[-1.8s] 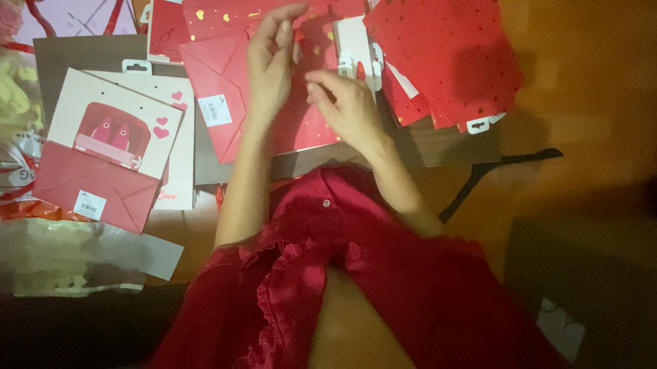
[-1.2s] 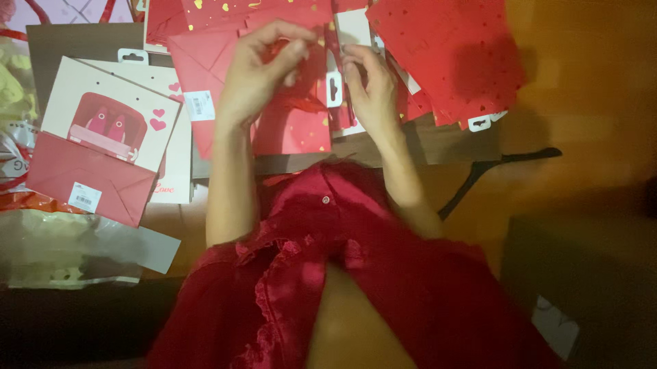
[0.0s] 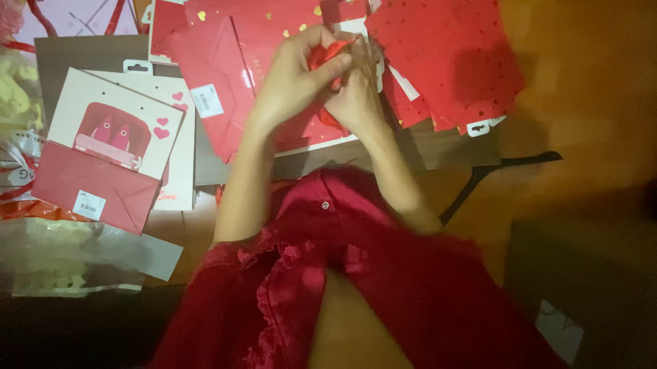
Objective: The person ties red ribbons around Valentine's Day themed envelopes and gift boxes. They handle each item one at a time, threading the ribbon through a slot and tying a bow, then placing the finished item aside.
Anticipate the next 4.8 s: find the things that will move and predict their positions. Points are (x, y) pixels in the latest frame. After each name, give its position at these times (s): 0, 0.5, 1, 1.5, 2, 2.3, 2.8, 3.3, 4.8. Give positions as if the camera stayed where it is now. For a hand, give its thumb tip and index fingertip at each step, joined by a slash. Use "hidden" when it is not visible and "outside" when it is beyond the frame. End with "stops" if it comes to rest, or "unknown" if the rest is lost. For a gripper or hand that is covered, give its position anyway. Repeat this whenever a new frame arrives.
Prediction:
red gift bag with gold hearts: (265, 74) (266, 70) (258, 91) (258, 87) (262, 68) stops
bunch of red ribbons: (324, 58) (293, 86) (283, 39) (282, 29) (290, 43) (285, 41) (287, 44) (290, 46) (301, 62)
left hand: (345, 61)/(340, 60) (282, 29)/(291, 20) (311, 56)/(310, 39) (308, 53)/(307, 28) (310, 54)/(312, 39) (308, 58)/(310, 41) (305, 61)/(310, 40) (310, 53)/(310, 35) (316, 64)/(315, 42)
right hand: (320, 73)/(331, 41) (319, 66)/(338, 15) (325, 63)/(332, 32) (327, 67)/(331, 42) (355, 53)/(350, 31) (332, 50)/(326, 29) (327, 49)/(322, 39) (324, 49)/(321, 34) (335, 54)/(331, 46)

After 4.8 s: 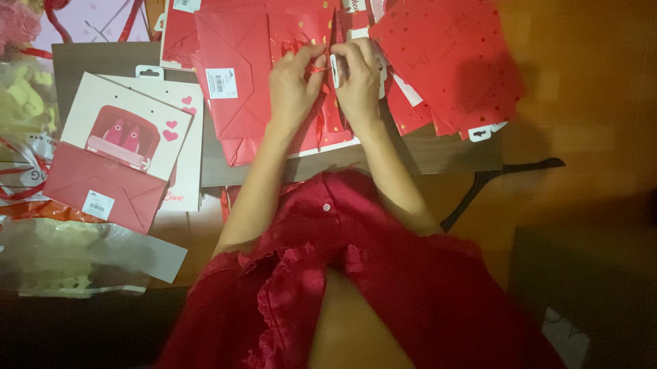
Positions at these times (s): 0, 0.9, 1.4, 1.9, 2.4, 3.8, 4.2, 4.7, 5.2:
bunch of red ribbons: (306, 66) (310, 67) (317, 75) (319, 89) (314, 69) (313, 80) (314, 79) (303, 78) (302, 90)
left hand: (320, 68)/(319, 47) (324, 63)/(320, 50) (331, 79)/(325, 62) (339, 93)/(327, 84) (328, 69)/(321, 63) (327, 76)/(323, 70) (323, 76)/(322, 71) (320, 75)/(322, 71) (320, 89)/(312, 94)
right hand: (338, 58)/(335, 50) (340, 61)/(339, 46) (343, 56)/(346, 41) (357, 54)/(343, 42) (343, 69)/(341, 60) (344, 73)/(343, 66) (343, 72)/(343, 66) (346, 53)/(350, 67) (332, 60)/(344, 54)

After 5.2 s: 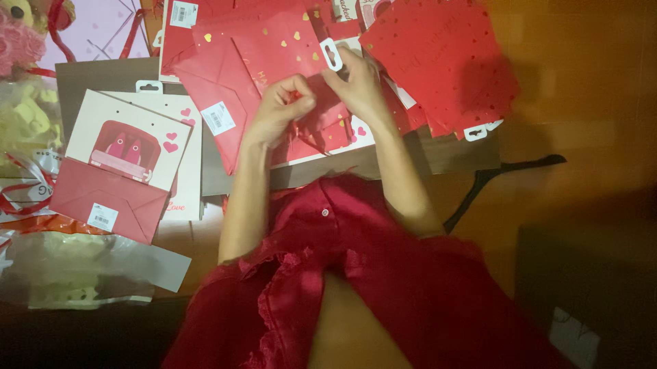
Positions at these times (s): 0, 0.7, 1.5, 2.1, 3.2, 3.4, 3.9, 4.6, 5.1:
red gift bag with gold hearts: (259, 88) (258, 25) (279, 71) stops
bunch of red ribbons: (295, 100) (304, 155) (311, 72) (327, 89) (302, 86) (294, 84) (326, 67) (323, 60) (323, 62)
left hand: (312, 100)/(304, 104) (331, 139)/(339, 137) (318, 75)/(326, 57) (345, 97)/(328, 86) (301, 66)/(306, 66) (284, 59)/(282, 33) (339, 81)/(332, 54) (339, 74)/(338, 51) (341, 77)/(333, 72)
right hand: (323, 70)/(335, 65) (343, 53)/(344, 57) (367, 106)/(352, 109) (362, 88)/(358, 75) (344, 90)/(346, 59) (348, 95)/(354, 56) (351, 82)/(364, 48) (344, 84)/(341, 75) (346, 85)/(343, 76)

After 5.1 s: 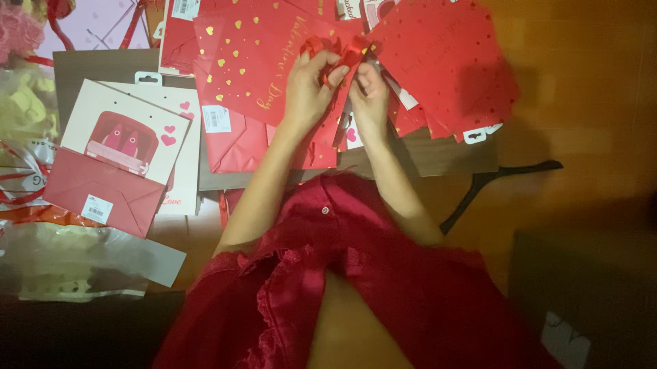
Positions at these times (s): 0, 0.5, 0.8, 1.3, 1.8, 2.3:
left hand: (345, 70)/(337, 64) (342, 67)/(335, 62) (342, 69)/(331, 64) (343, 72)/(331, 71) (332, 67)/(323, 68) (335, 88)/(330, 68)

